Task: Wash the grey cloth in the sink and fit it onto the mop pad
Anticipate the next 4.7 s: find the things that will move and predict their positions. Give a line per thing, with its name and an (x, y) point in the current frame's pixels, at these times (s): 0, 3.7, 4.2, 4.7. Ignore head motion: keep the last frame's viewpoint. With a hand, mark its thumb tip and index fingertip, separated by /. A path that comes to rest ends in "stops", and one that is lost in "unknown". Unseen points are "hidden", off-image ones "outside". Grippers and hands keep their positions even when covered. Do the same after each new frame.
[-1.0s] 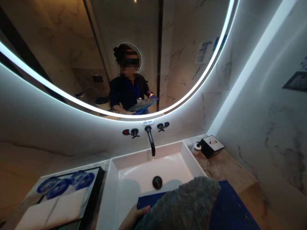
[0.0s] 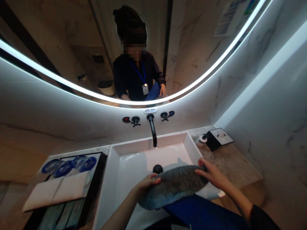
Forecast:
grey fluffy cloth: (174, 185) (199, 220) (191, 193) (189, 183)
flat mop with blue head: (199, 211) hidden (196, 206) (196, 198)
left hand: (161, 178)/(162, 179) (169, 171)/(167, 166) unknown

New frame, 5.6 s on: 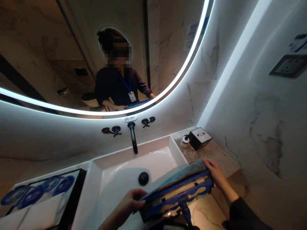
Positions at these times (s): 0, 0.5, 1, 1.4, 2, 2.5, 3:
grey fluffy cloth: (175, 180) (175, 175) (183, 184) (186, 187) (194, 197) (191, 198) (191, 200)
flat mop with blue head: (180, 197) (180, 198) (187, 199) (191, 203) (188, 219) (192, 218) hidden
left hand: (147, 203)/(147, 198) (147, 179)/(146, 181) (151, 212)/(154, 208) (154, 208)/(156, 212) (150, 215)/(154, 221) (143, 220)/(153, 220) (145, 222)/(150, 225)
right hand: (203, 160)/(201, 163) (207, 157)/(206, 159) (218, 160)/(213, 162) (221, 165)/(219, 169) (237, 188)/(239, 196) (233, 191)/(233, 187) (233, 203)/(228, 190)

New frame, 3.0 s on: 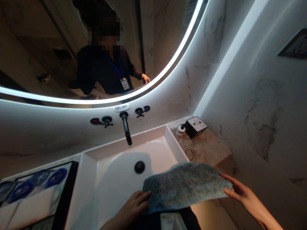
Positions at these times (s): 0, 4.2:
grey fluffy cloth: (185, 187) (190, 177)
left hand: (140, 209)/(146, 211) (171, 184)/(171, 183)
right hand: (225, 188)/(220, 176) (217, 176)/(214, 175)

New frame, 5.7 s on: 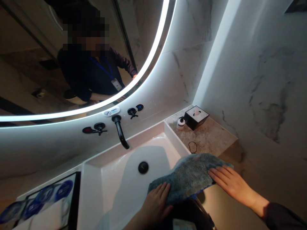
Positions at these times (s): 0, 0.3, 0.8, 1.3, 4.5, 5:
grey fluffy cloth: (187, 178) (188, 178) (186, 180) (184, 177) (170, 168) (166, 180)
flat mop with blue head: (198, 193) (194, 195) (192, 199) (189, 195) (195, 149) (191, 186)
left hand: (169, 208)/(171, 185) (159, 199)/(170, 187) (171, 210)/(168, 188) (167, 204)/(165, 191) (176, 162)/(179, 142) (182, 178)/(199, 167)
right hand: (220, 178)/(209, 174) (220, 179)/(209, 173) (216, 184)/(209, 173) (211, 174)/(205, 170) outside/(198, 211) unknown

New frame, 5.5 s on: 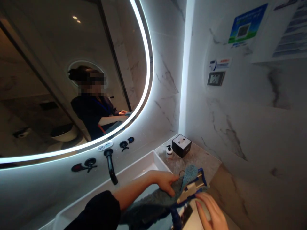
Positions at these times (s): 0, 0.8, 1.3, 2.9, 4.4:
grey fluffy cloth: (159, 199) (170, 202) (172, 203) (189, 190) (185, 198)
flat mop with blue head: (177, 204) (180, 210) (180, 212) (189, 210) (192, 201)
left hand: (173, 200)/(180, 189) (173, 204)/(172, 192) outside/(150, 228) (186, 193)/(185, 189) (189, 212)/(187, 191)
right hand: (194, 202)/(191, 190) (197, 179)/(190, 177) (200, 180)/(191, 172) (200, 191)/(193, 196) (185, 204)/(181, 194)

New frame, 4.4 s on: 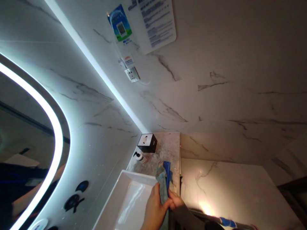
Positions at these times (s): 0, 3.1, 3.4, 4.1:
grey fluffy cloth: (163, 192) (166, 213) (167, 221) (165, 218)
flat mop with blue head: (168, 188) (177, 215) (177, 221) (177, 224)
right hand: (165, 197)/(160, 191) (172, 211)/(168, 206) outside outside

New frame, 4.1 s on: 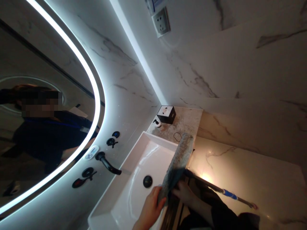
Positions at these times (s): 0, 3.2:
grey fluffy cloth: (176, 169) (177, 154)
flat mop with blue head: (185, 176) (182, 167)
left hand: (163, 198)/(165, 191) (176, 161)/(176, 149)

